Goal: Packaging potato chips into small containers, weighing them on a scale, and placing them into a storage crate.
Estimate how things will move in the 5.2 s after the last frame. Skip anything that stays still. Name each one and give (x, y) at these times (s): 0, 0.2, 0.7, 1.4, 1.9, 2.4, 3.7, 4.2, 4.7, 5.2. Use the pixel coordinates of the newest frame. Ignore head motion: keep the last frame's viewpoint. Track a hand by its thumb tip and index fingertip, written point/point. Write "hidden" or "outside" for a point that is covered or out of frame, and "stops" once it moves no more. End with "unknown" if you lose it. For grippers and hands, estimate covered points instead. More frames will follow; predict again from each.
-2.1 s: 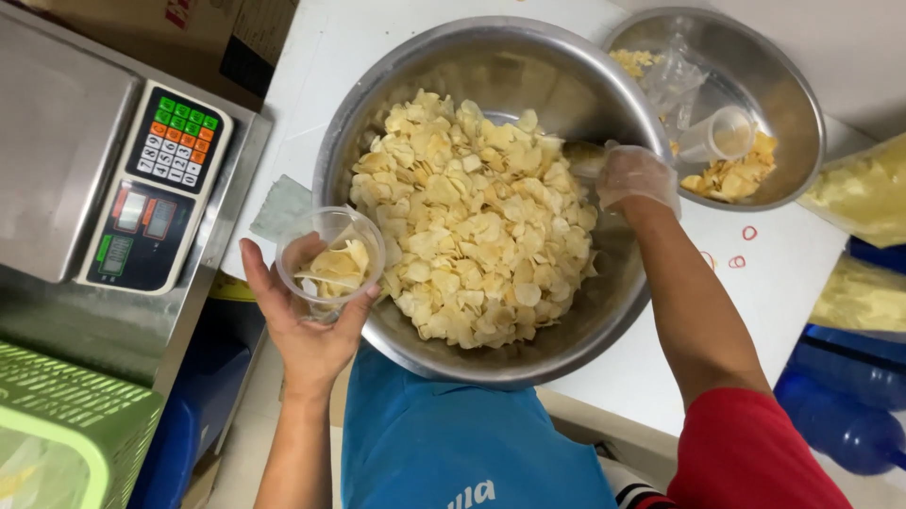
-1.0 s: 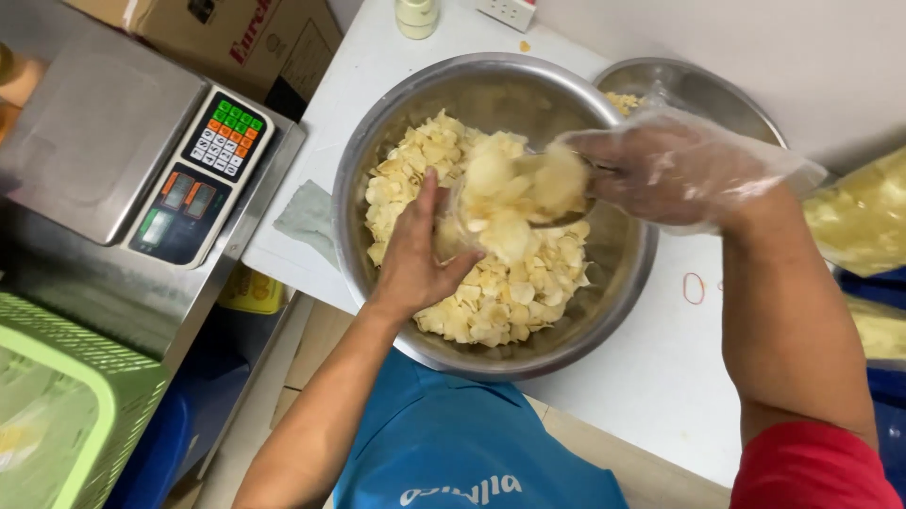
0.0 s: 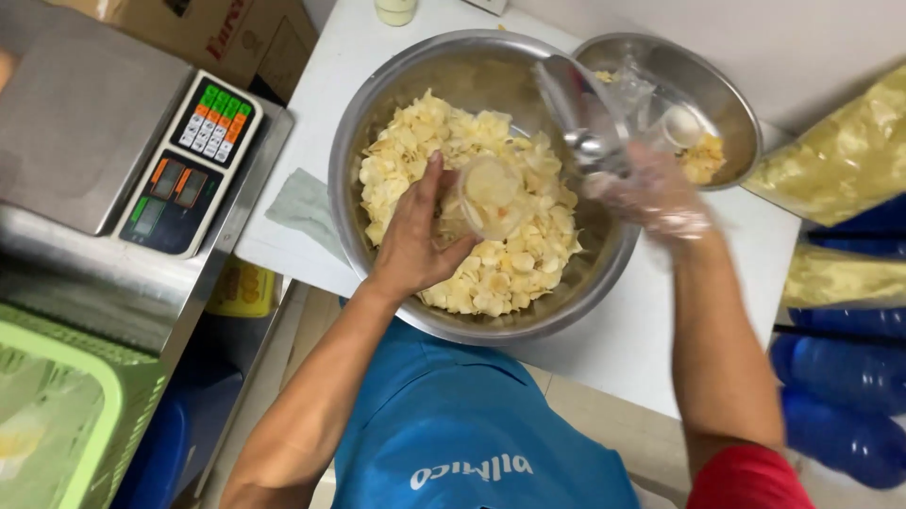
metal scoop: (578, 113) (496, 113) (367, 74) (380, 66) (503, 127) (531, 166) (509, 159) (516, 179) (750, 302) (661, 333)
clear plastic funnel cup: (490, 197) (475, 207) (355, 164) (344, 152) (435, 186) (467, 216) (441, 203) (449, 213) (666, 283) (617, 323)
clear pouch with yellow label: (460, 212) (446, 220) (323, 177) (322, 172) (323, 176) (77, 93) outside (6, 83) (71, 85) (203, 147)
left hand: (484, 235)/(439, 156) (465, 244)/(423, 153) (357, 220)/(292, 113) (338, 215)/(293, 119) (338, 214)/(286, 128) (123, 123)/(16, 73) (65, 131)/outside (76, 123)/outside (108, 118)/(28, 70) (226, 176)/(148, 107)
right hand: (584, 181)/(587, 168) (492, 178)/(503, 174) (376, 160)/(383, 173) (359, 130)/(381, 166) (466, 183)/(467, 199) (495, 224)/(497, 220) (466, 222)/(470, 210) (471, 237)/(476, 230) (671, 308)/(666, 314) (620, 371)/(622, 363)

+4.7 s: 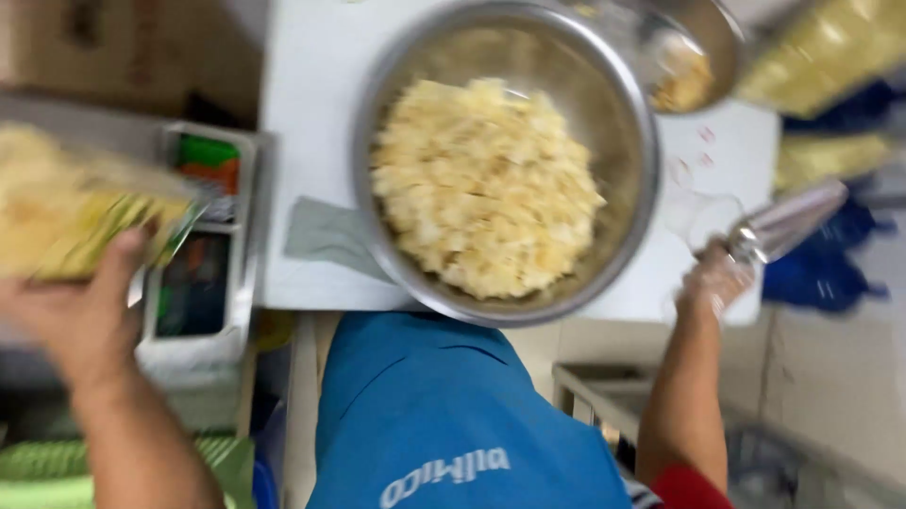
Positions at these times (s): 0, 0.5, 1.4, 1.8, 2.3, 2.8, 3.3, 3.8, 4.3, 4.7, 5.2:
metal scoop: (786, 222) (675, 252) (523, 98) (512, 104) (542, 115) (608, 92) (444, 166) (401, 179) (368, 180) (409, 189) (512, 179)
clear plastic funnel cup: (701, 219) (628, 253) hidden hidden (643, 249) (643, 249) (643, 249) (643, 249) (643, 249) (643, 249) hidden
clear pouch with yellow label: (85, 209) (266, 236) (289, 362) (311, 338) (430, 223) (487, 198) (562, 217) (561, 224) (492, 225) (235, 226) outside
left hand: (135, 230)/(34, 211) (294, 257)/(204, 217) (330, 363)/(222, 369) (354, 344)/(245, 343) (449, 258)/(374, 198) (501, 242)/(432, 171) (590, 266)/(539, 177) (599, 279)/(509, 158) (531, 283)/(441, 166) (298, 257)/(128, 193) (39, 241)/outside
right hand: (710, 241)/(705, 248) (646, 296)/(645, 287) (554, 91)/(555, 98) (528, 110)/(529, 117) (599, 96)/(577, 70) (674, 84)/(667, 31) (523, 208)/(515, 167) (495, 213)/(485, 183) (461, 225)/(456, 200) (443, 221)/(443, 204) (522, 216)/(523, 218)

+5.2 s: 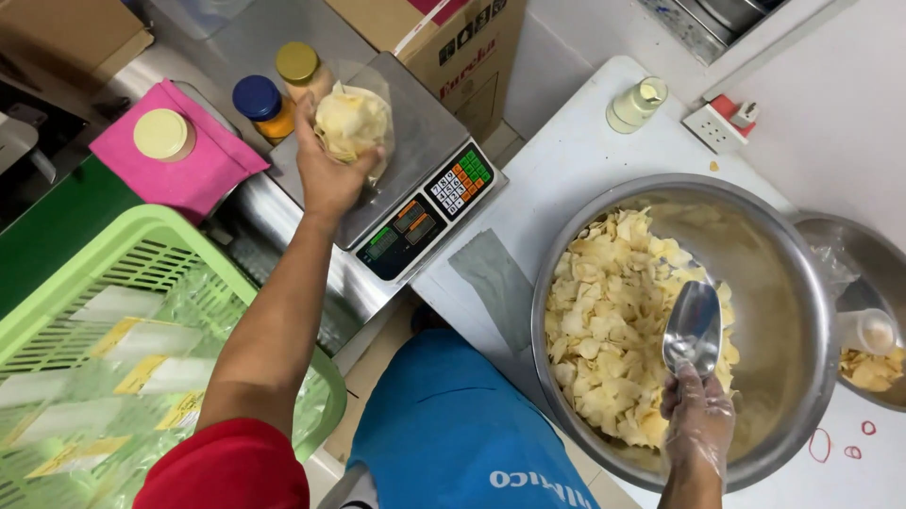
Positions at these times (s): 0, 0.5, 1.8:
metal scoop: (694, 328) (688, 315) (689, 310)

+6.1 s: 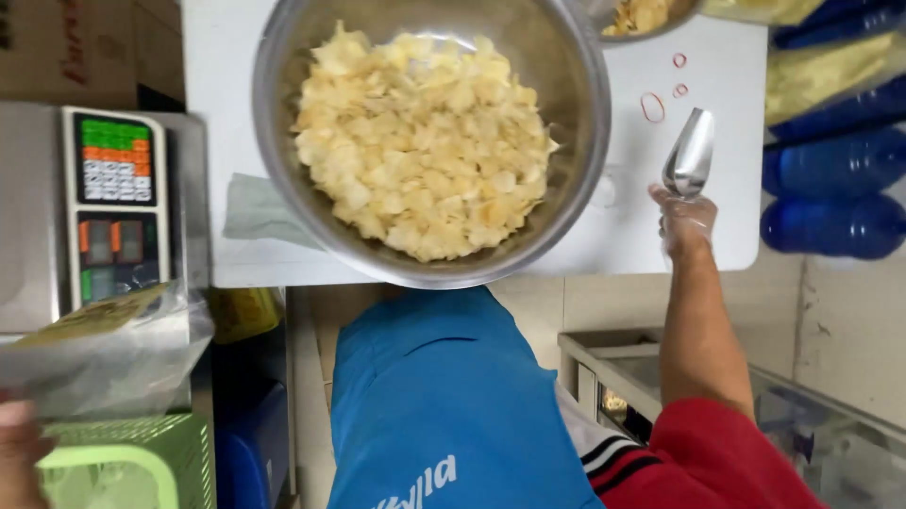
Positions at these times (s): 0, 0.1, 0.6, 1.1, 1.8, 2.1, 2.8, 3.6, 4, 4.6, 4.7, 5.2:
metal scoop: (689, 153) (682, 161) (719, 82) (406, 94) (384, 47) outside (484, 68) (436, 76) (411, 80) (441, 61) (420, 66) (514, 63)
clear plastic funnel cup: (606, 188) (606, 188) (651, 98) (399, 184) (290, 196) (250, 212) (258, 229) (224, 256) (238, 226) (387, 122) (393, 116) (328, 123)
clear pouch with yellow label: (106, 346) (162, 313) (347, 207) (346, 203) (281, 222) (264, 231) (276, 251) (254, 264) (258, 241) (370, 147) (372, 143) (317, 155)
left hand: (62, 387)/(41, 364) (123, 353)/(92, 329) (332, 206)/(332, 195) (346, 217)/(347, 203) (327, 221)/(222, 171) (298, 238)/(168, 194) (305, 250)/(176, 217) (281, 269)/(139, 250) (289, 240)/(146, 211) (401, 168)/(328, 85) (407, 162)/(329, 80) (364, 173)/(236, 105)
right hand: (648, 182)/(660, 195) (641, 187)/(654, 202) (656, 119)/(664, 125) (414, 154)/(433, 151) (430, 77)/(420, 41) outside (504, 63)/(528, 69) (377, 88)/(368, 85) (436, 86)/(438, 87) (469, 48)/(453, 13) (457, 45)/(430, 10) (544, 46)/(546, 32)

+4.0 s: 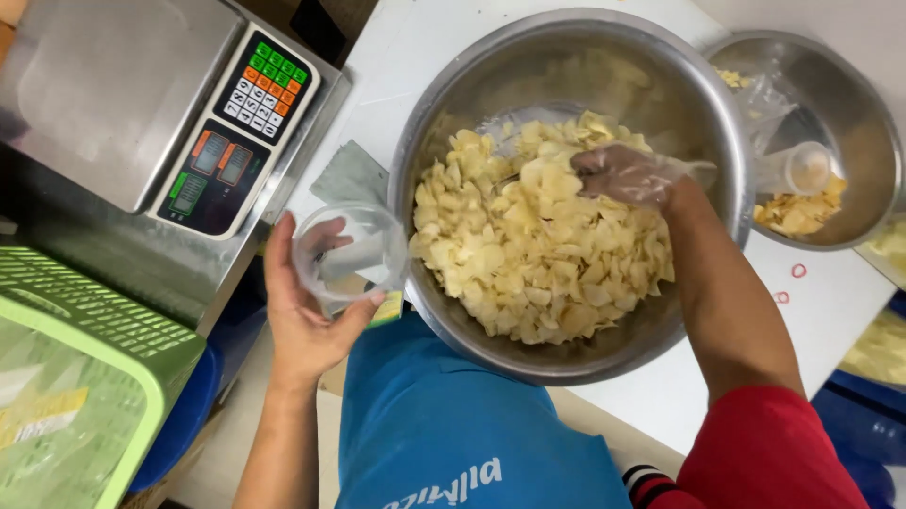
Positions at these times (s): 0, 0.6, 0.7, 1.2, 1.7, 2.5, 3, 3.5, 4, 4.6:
metal scoop: (563, 173) (626, 232) (603, 224) (674, 238) (619, 198) (582, 145) (542, 167) (643, 201) (695, 220) (586, 208)
clear plastic funnel cup: (350, 254) (535, 234) (544, 233) (488, 218) (391, 213) (386, 218) (391, 213) (547, 211) (579, 206) (397, 213)
clear pouch with yellow label: (360, 283) (505, 248) (509, 246) (461, 246) (398, 252) (395, 245) (401, 245) (521, 223) (537, 222) (376, 241)
left hand: (385, 290)/(283, 209) (518, 275)/(509, 182) (526, 274)/(513, 179) (490, 280)/(423, 167) (416, 265)/(306, 180) (415, 261)/(309, 183) (424, 258)/(313, 177) (540, 253)/(522, 148) (555, 255)/(524, 149) (406, 264)/(295, 197)
right hand: (584, 194)/(583, 193) (666, 254)/(665, 195) (655, 241)/(647, 182) (716, 249)/(723, 231) (658, 210)/(653, 225) (588, 157)/(580, 146) (587, 175)/(561, 158) (727, 198)/(693, 179) (844, 251)/(833, 190) (619, 252)/(629, 214)

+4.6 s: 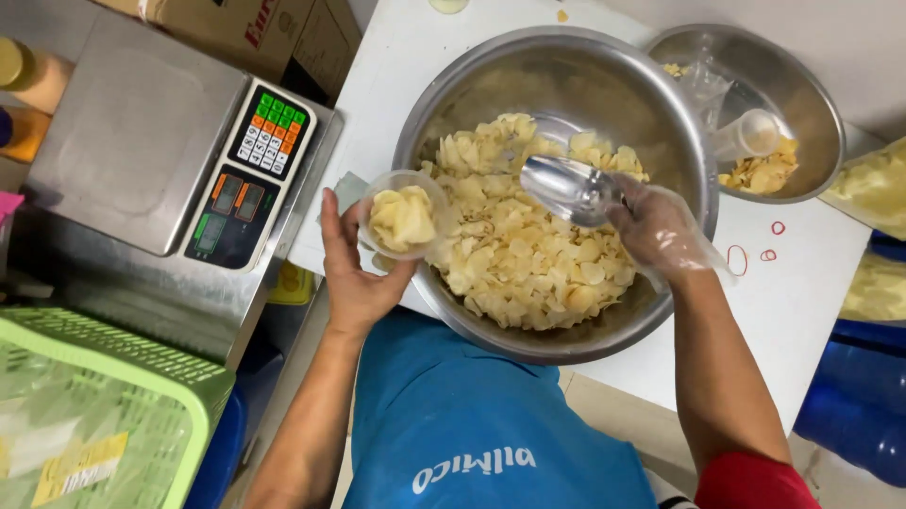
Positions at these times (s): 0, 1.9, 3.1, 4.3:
metal scoop: (569, 189) (554, 175) (552, 114) (567, 117)
clear plastic funnel cup: (405, 215) (498, 196) (481, 197) (480, 195)
clear pouch with yellow label: (391, 238) (466, 209) (437, 208) (405, 208)
left hand: (420, 258)/(318, 203) (476, 235)/(456, 156) (437, 249)/(423, 158) (412, 251)/(374, 165)
right hand: (606, 220)/(607, 188) (661, 155)/(638, 125) (513, 218)/(511, 205) (524, 217)/(518, 217)

